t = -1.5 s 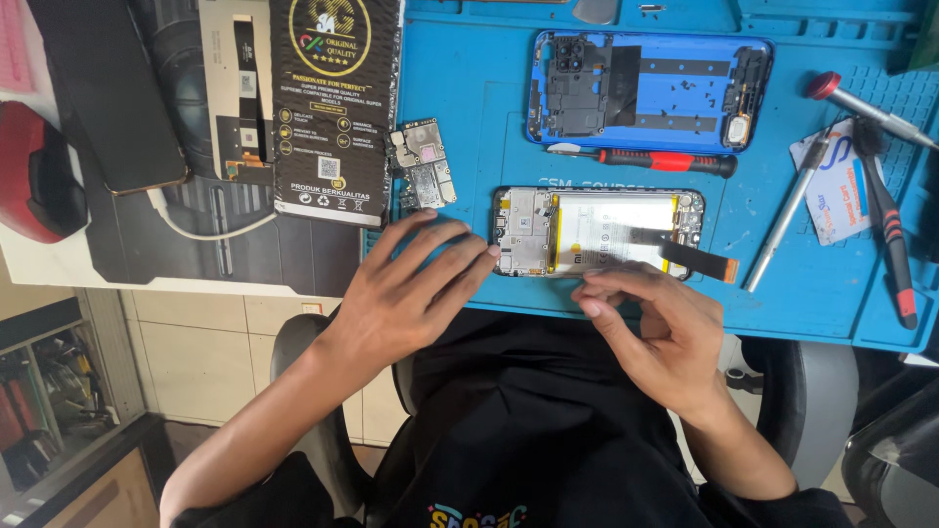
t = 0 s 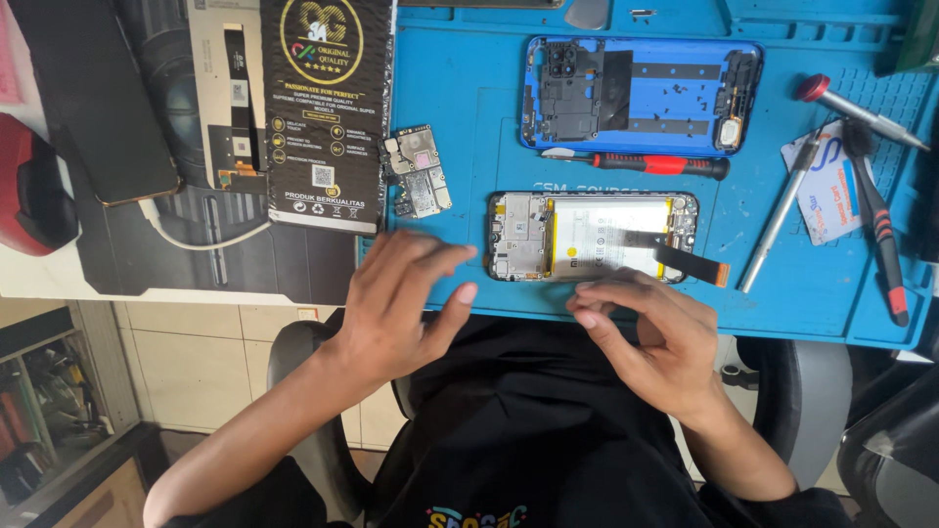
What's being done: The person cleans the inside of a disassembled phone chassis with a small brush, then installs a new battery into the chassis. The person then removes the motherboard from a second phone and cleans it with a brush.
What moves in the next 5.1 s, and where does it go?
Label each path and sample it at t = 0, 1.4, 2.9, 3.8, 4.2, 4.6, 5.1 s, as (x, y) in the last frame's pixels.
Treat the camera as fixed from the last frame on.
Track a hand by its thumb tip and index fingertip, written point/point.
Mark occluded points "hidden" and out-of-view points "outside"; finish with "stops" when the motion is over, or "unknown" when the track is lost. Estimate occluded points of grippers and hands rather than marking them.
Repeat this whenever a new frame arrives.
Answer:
silver metal precision knife: (779, 214) (779, 214) (582, 378) (572, 371) stops
left hand: (472, 282)/(466, 247) (465, 271)/(438, 233) (475, 278)/(470, 252) stops
right hand: (581, 312)/(588, 287) (910, 130)/(903, 103) (532, 316)/(534, 298) (521, 310)/(526, 292) stops

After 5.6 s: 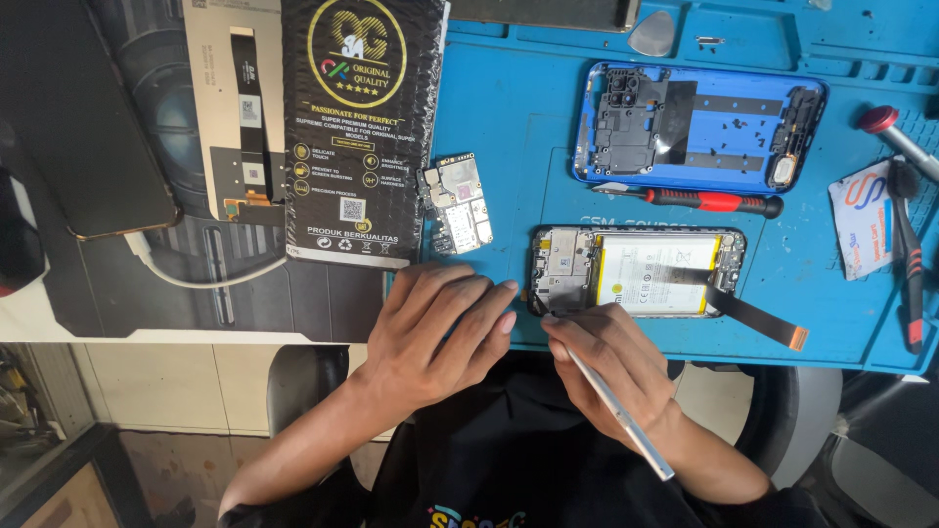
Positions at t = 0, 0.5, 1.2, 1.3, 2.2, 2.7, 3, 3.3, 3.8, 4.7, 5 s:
silver metal precision knife: (609, 400) (635, 381) (762, 463) (804, 470) (824, 257) (858, 254) stops
phone motherboard with silver shields: (456, 204) (456, 204) (456, 204) (456, 204) (455, 195) (616, 293) (699, 365) (746, 401) (774, 415) (708, 323) (709, 350)
left hand: (507, 310)/(506, 282) (507, 308)/(505, 283) (489, 291)/(490, 271) (486, 282)/(482, 260) (455, 231)/(439, 77) (591, 313)/(657, 251) (650, 411)/(803, 346) (701, 454)/(894, 387) (732, 522)/(813, 269) (608, 368)/(697, 251) (602, 385)/(697, 288)
right hand: (547, 333)/(557, 318) (553, 328)/(557, 313) (710, 401)/(716, 391) (764, 403)/(782, 395) (862, 245)/(836, 180) (846, 317)/(890, 317) (667, 391)/(807, 324) (688, 397)/(871, 337) (700, 439)/outside outside unknown

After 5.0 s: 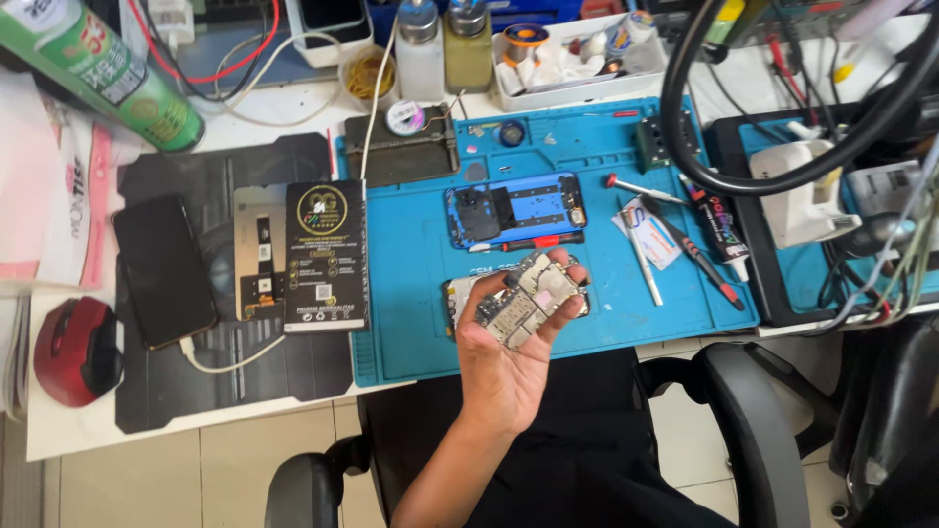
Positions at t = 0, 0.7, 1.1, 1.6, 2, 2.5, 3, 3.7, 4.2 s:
phone motherboard with silver shields: (527, 299) (540, 304) (549, 306) (550, 309) (555, 306) (557, 312) stops
thin flat metal blade tool: hidden hidden (625, 323) (606, 322) (612, 331) (604, 334) (593, 332) (632, 331) (601, 323)
left hand: (470, 335)/(513, 272) (492, 344)/(524, 290) (499, 343)/(531, 294) (541, 315)/(543, 295) (552, 307)/(547, 300) (553, 310)/(544, 307) (551, 313)/(544, 306) (559, 306)/(554, 304) (556, 304)/(549, 299)

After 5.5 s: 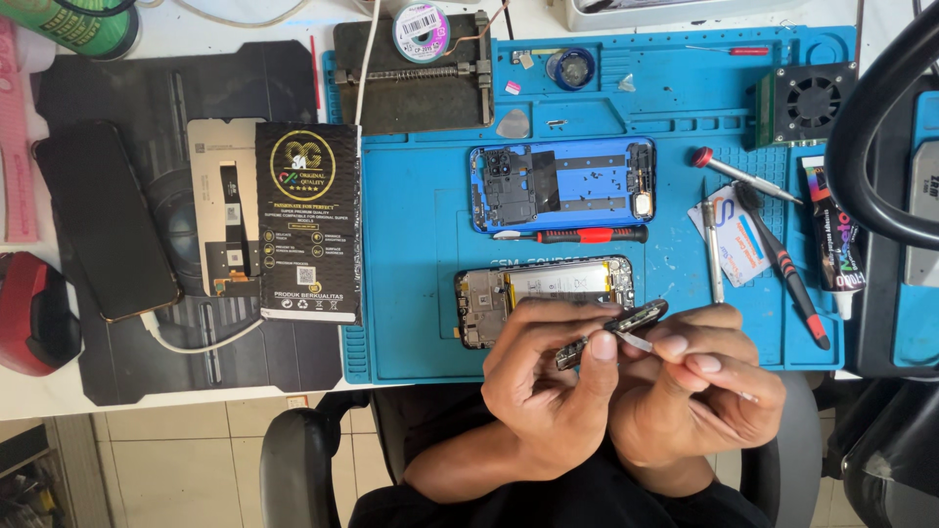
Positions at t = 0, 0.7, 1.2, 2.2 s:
thin flat metal blade tool: (687, 365) (694, 368) (654, 371) (758, 361)
left hand: (607, 335)/(594, 319) (607, 337)/(593, 324) (603, 339)/(592, 324) (590, 313)/(596, 297)
right hand: (674, 357)/(700, 361) (686, 357)/(706, 365) (646, 362)/(677, 370) (761, 358)/(761, 354)

